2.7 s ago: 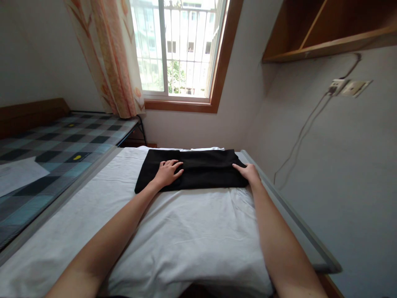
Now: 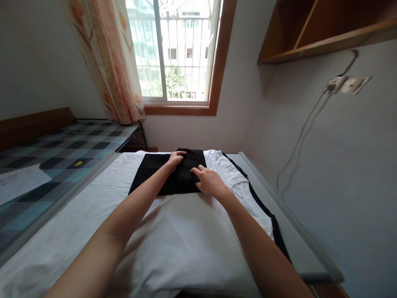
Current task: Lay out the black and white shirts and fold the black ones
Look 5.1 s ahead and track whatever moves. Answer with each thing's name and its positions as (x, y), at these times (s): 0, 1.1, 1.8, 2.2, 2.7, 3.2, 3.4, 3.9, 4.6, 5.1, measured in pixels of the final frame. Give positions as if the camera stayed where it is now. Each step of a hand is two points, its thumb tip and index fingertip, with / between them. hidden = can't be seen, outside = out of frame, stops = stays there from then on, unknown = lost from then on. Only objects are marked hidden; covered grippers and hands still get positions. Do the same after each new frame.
left hand: (184, 161)/(189, 154) (167, 185)/(171, 170) (135, 194)/(147, 187) (133, 194)/(147, 189) (129, 195)/(143, 189) (131, 193)/(141, 190) (133, 193)/(140, 190) (155, 196)/(161, 182) stops
right hand: (199, 183)/(192, 175) (179, 184)/(185, 183) (169, 158)/(168, 157) (154, 155)/(156, 154) (145, 154)/(147, 155) (146, 151)/(149, 149) (164, 146)/(166, 145) (182, 154)/(185, 154) (173, 164)/(176, 163) (188, 189)/(178, 183)

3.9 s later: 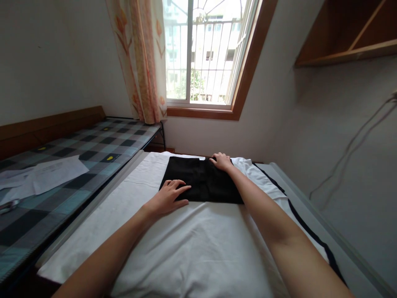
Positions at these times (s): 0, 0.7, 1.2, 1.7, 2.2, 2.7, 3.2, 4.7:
left hand: (187, 201)/(192, 187) (186, 201)/(192, 188) (185, 202)/(192, 188) (186, 200)/(192, 189) (190, 200)/(194, 189) (219, 198)/(222, 180) (217, 182)/(220, 179) (214, 200)/(217, 189)
right hand: (210, 159)/(212, 159) (205, 170)/(206, 169) (221, 199)/(209, 190) (210, 188)/(211, 188) (231, 198)/(221, 184) (233, 195)/(228, 188) (237, 197)/(231, 187) (199, 169)/(201, 164)

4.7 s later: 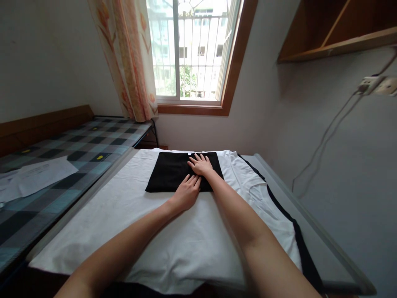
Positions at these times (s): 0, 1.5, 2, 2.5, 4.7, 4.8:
folded black shirt: (186, 171) (219, 178) (210, 172) (196, 176) (183, 174) (182, 174)
left hand: (200, 189)/(203, 180) (196, 188)/(199, 181) (198, 186)/(202, 180) (185, 170)/(183, 162) (170, 173)/(173, 165) (170, 171)/(172, 165)
right hand: (187, 163)/(189, 158) (244, 173)/(248, 176) (218, 152)/(223, 142) (205, 162)/(207, 157) (188, 162)/(189, 164) (188, 163)/(189, 162)

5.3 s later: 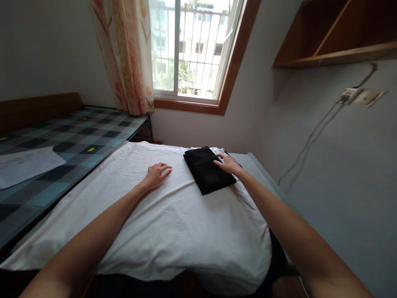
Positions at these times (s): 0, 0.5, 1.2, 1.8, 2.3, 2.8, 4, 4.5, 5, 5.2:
left hand: (170, 170)/(172, 169) (170, 174)/(172, 171) (171, 175)/(172, 172) (171, 175)/(172, 172) (198, 176)/(201, 165) (200, 176)/(201, 161) (198, 172)/(198, 162) (198, 173)/(198, 162) (206, 196)/(212, 182) (211, 186)/(211, 178)
right hand: (213, 160)/(215, 155) (194, 169)/(197, 161) (192, 159)/(195, 157) (203, 160)/(201, 155) (207, 167)/(212, 158) (207, 168)/(211, 158) (208, 168)/(212, 158) (220, 162)/(222, 162) unknown

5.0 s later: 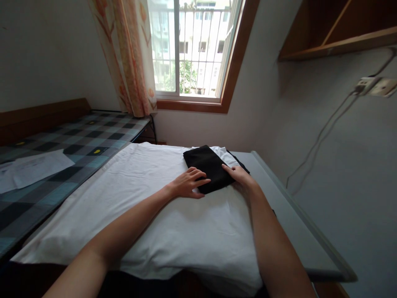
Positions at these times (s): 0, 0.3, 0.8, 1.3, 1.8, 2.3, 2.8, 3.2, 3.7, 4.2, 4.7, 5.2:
folded black shirt: (208, 168) (209, 164) (212, 163) (213, 162) (220, 159) (263, 132) (260, 160) stops
left hand: (204, 195)/(210, 181) (209, 185)/(210, 178) (214, 187)/(217, 178) (212, 189)/(219, 180) (210, 184)/(215, 178) (209, 184)/(214, 179) (208, 185)/(212, 182) (208, 185)/(212, 183) (207, 187)/(210, 187) (208, 187)/(210, 187) (208, 187)/(210, 187) (181, 176)/(181, 166)

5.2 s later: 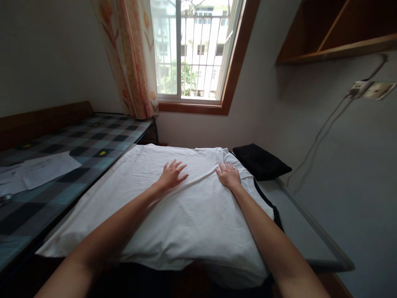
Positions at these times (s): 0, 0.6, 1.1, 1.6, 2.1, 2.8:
white T-shirt: (181, 204) (178, 196) (180, 191) stops
left hand: (187, 176)/(187, 167) (169, 165)/(165, 157) (167, 160)/(165, 156) (170, 164)/(167, 157) (173, 163)/(167, 155) (155, 162)/(152, 156)
right hand: (217, 170)/(220, 164) (211, 160)/(214, 155) (212, 158)/(213, 156) (210, 164)/(213, 160) (213, 165)/(220, 160) (227, 165)/(228, 162)

